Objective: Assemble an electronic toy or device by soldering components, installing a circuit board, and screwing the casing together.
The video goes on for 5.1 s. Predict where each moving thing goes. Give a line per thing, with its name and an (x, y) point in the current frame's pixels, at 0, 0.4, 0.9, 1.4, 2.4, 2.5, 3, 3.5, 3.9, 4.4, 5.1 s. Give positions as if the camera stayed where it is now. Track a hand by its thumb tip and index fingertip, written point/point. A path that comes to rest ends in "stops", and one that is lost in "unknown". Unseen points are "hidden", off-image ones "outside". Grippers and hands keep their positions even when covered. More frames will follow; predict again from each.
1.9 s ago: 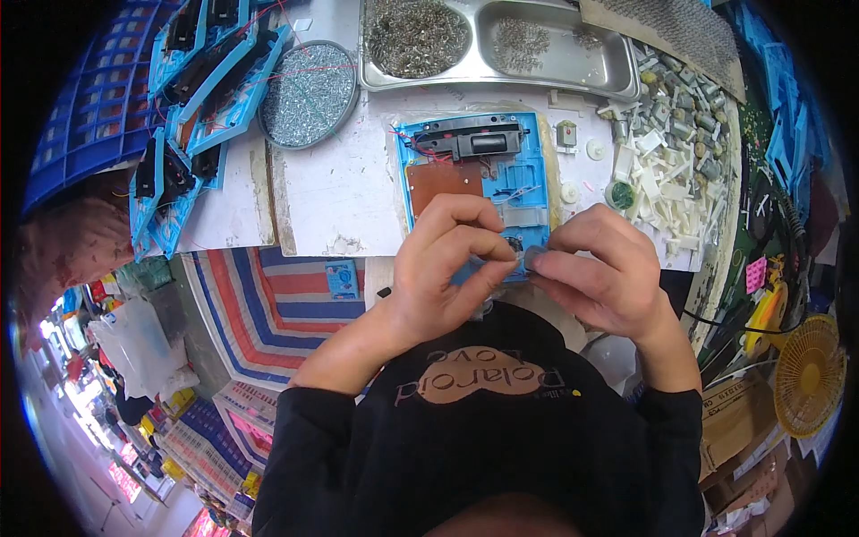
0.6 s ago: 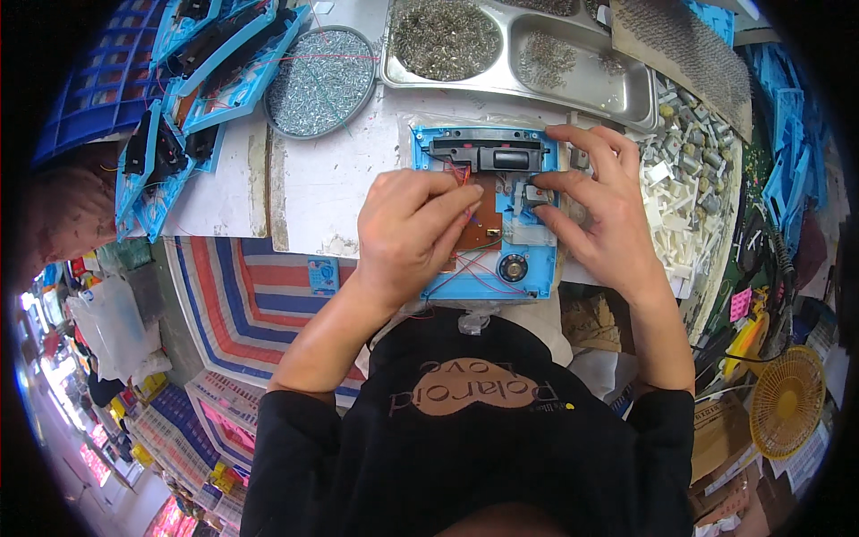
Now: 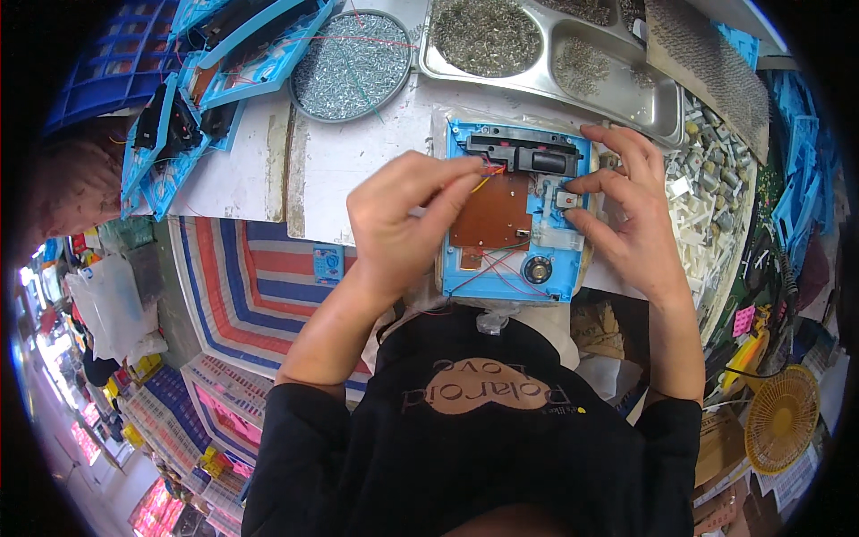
thin yellow wire: (481, 184) (469, 183) (472, 169) (474, 155) (531, 177) (557, 190) (571, 204) (566, 199) (522, 190) (515, 211) (547, 196)
left hand: (469, 183)/(474, 162) (456, 149)/(460, 129) (451, 149)/(455, 133) (459, 127)/(466, 132) (506, 216)/(521, 200) (529, 210)/(548, 193) (557, 206)/(573, 193) (551, 205)/(565, 193) (460, 180)/(462, 166) (490, 210)/(508, 187) (525, 234)/(545, 212)
right hand: (581, 212)/(585, 192) (536, 194)/(532, 175) (498, 173)/(501, 155) (502, 173)/(506, 163) (570, 199)/(574, 190) (571, 200)/(577, 192) (574, 214)/(585, 207) (573, 209)/(580, 195) (569, 223)/(579, 215) (539, 242)/(549, 236) (581, 220)/(592, 213)

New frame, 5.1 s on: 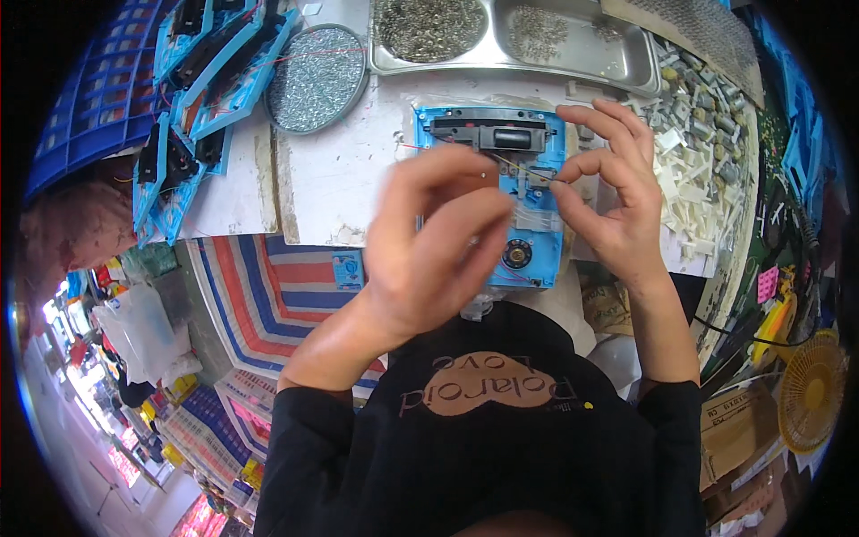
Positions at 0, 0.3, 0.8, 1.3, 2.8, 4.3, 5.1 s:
black soldering iron: hidden hidden hidden (809, 271) (627, 257) (629, 267) (619, 273)
left hand: (494, 210)/(503, 183) (530, 173)/(541, 158) (524, 182)/(522, 170) (531, 180)/(543, 164) (527, 185)/(535, 169) (524, 200)/(540, 187) unknown
right hand: (562, 189)/(570, 180) (554, 181)/(562, 168) (617, 205)/(626, 192) (812, 298)/(811, 285) (623, 276)/(642, 250) (625, 291)/(644, 266) (611, 293)/(628, 282)

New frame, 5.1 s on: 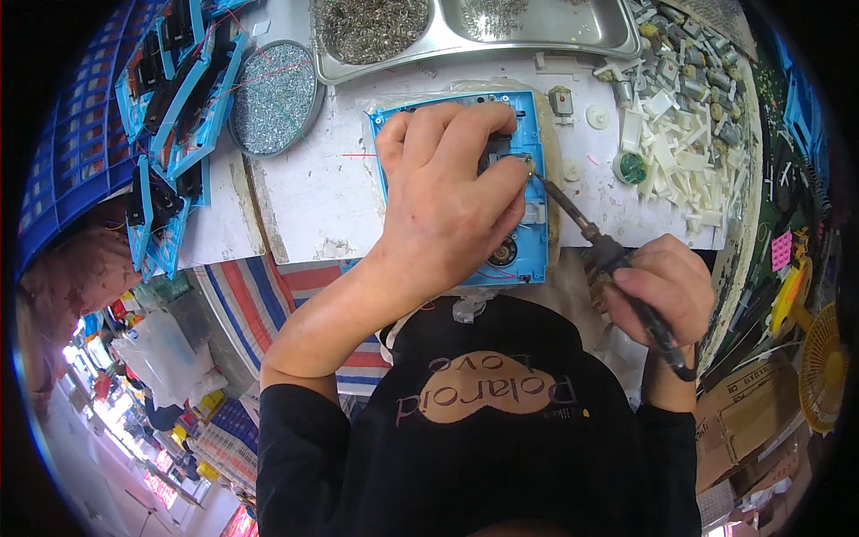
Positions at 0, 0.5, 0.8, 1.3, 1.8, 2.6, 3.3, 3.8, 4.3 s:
black soldering iron: (613, 260) (628, 256) (653, 248) (659, 228) (650, 218) (618, 219) (508, 109) (635, 196) (577, 230)
thin red wire: (360, 154) (360, 154) (380, 152) (418, 150) (391, 136) (467, 173) (478, 167) (474, 153) (468, 145)
right hand: (608, 281)/(623, 272) (621, 277)/(642, 260) (643, 266)/(668, 251) (651, 255)/(680, 234) (644, 248)/(669, 223) (611, 247)/(638, 216) (497, 166)/(487, 107) (612, 232)/(650, 197) (562, 246)/(578, 215)

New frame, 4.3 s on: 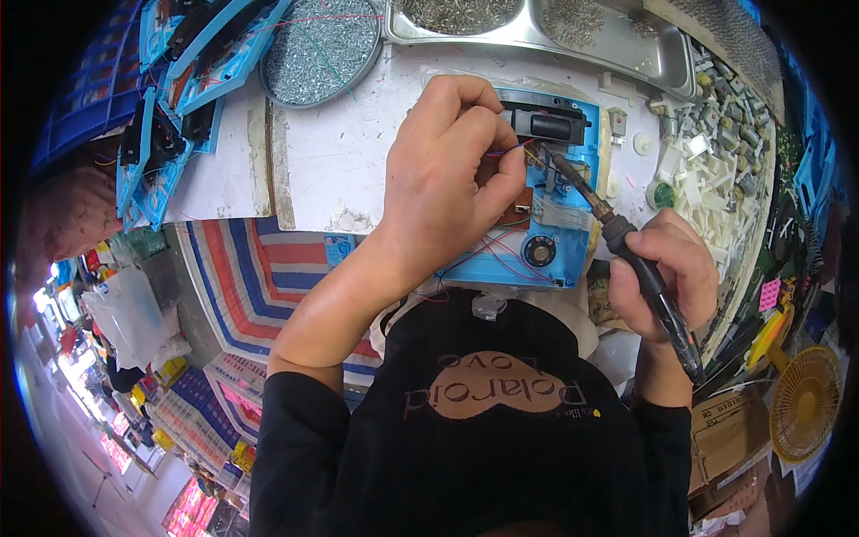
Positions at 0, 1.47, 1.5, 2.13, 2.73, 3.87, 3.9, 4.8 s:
black soldering iron: (627, 244) (635, 245) (635, 245) (656, 244) (656, 249) (665, 254) (663, 253) (619, 231)
left hand: (508, 151)/(502, 143) (509, 152)/(502, 140) (509, 152)/(501, 140) (440, 131)/(440, 116) (482, 203)/(494, 184) (493, 152)/(495, 144) (495, 150)/(496, 143) (503, 147)/(500, 146)
right hand: (607, 257)/(634, 231) (617, 253)/(637, 242) (618, 253)/(638, 242) (635, 254)/(664, 241) (637, 258)/(664, 245) (641, 264)/(672, 253) (641, 264)/(671, 253) (605, 235)/(615, 214)

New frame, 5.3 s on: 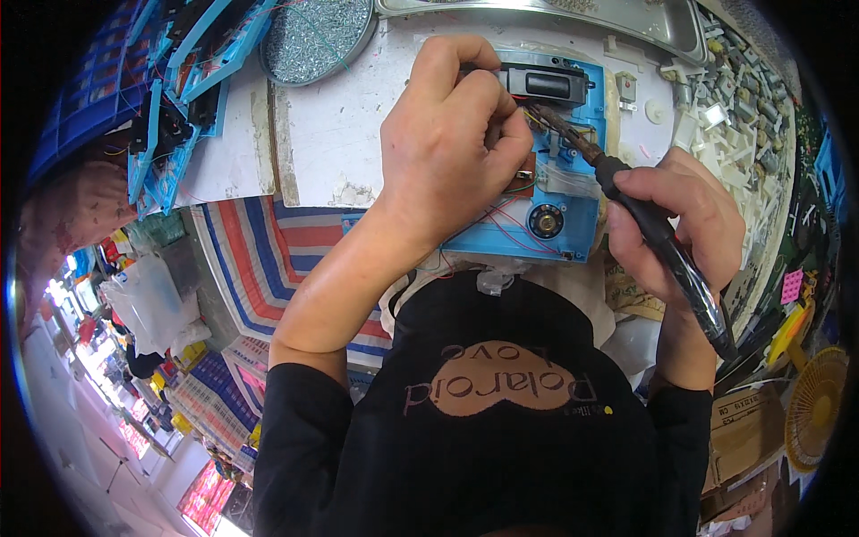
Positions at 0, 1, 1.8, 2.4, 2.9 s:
black soldering iron: (628, 192) (663, 219) (683, 218) (669, 157) (652, 161)
left hand: (504, 110)/(500, 108) (505, 109)/(499, 109) (505, 116)/(506, 111) (543, 167)/(551, 152) (526, 179)/(536, 166)
right hand: (614, 200)/(624, 174) (644, 228)/(666, 205) (664, 235)/(696, 207) (611, 204)/(656, 138) (608, 193)/(637, 150)

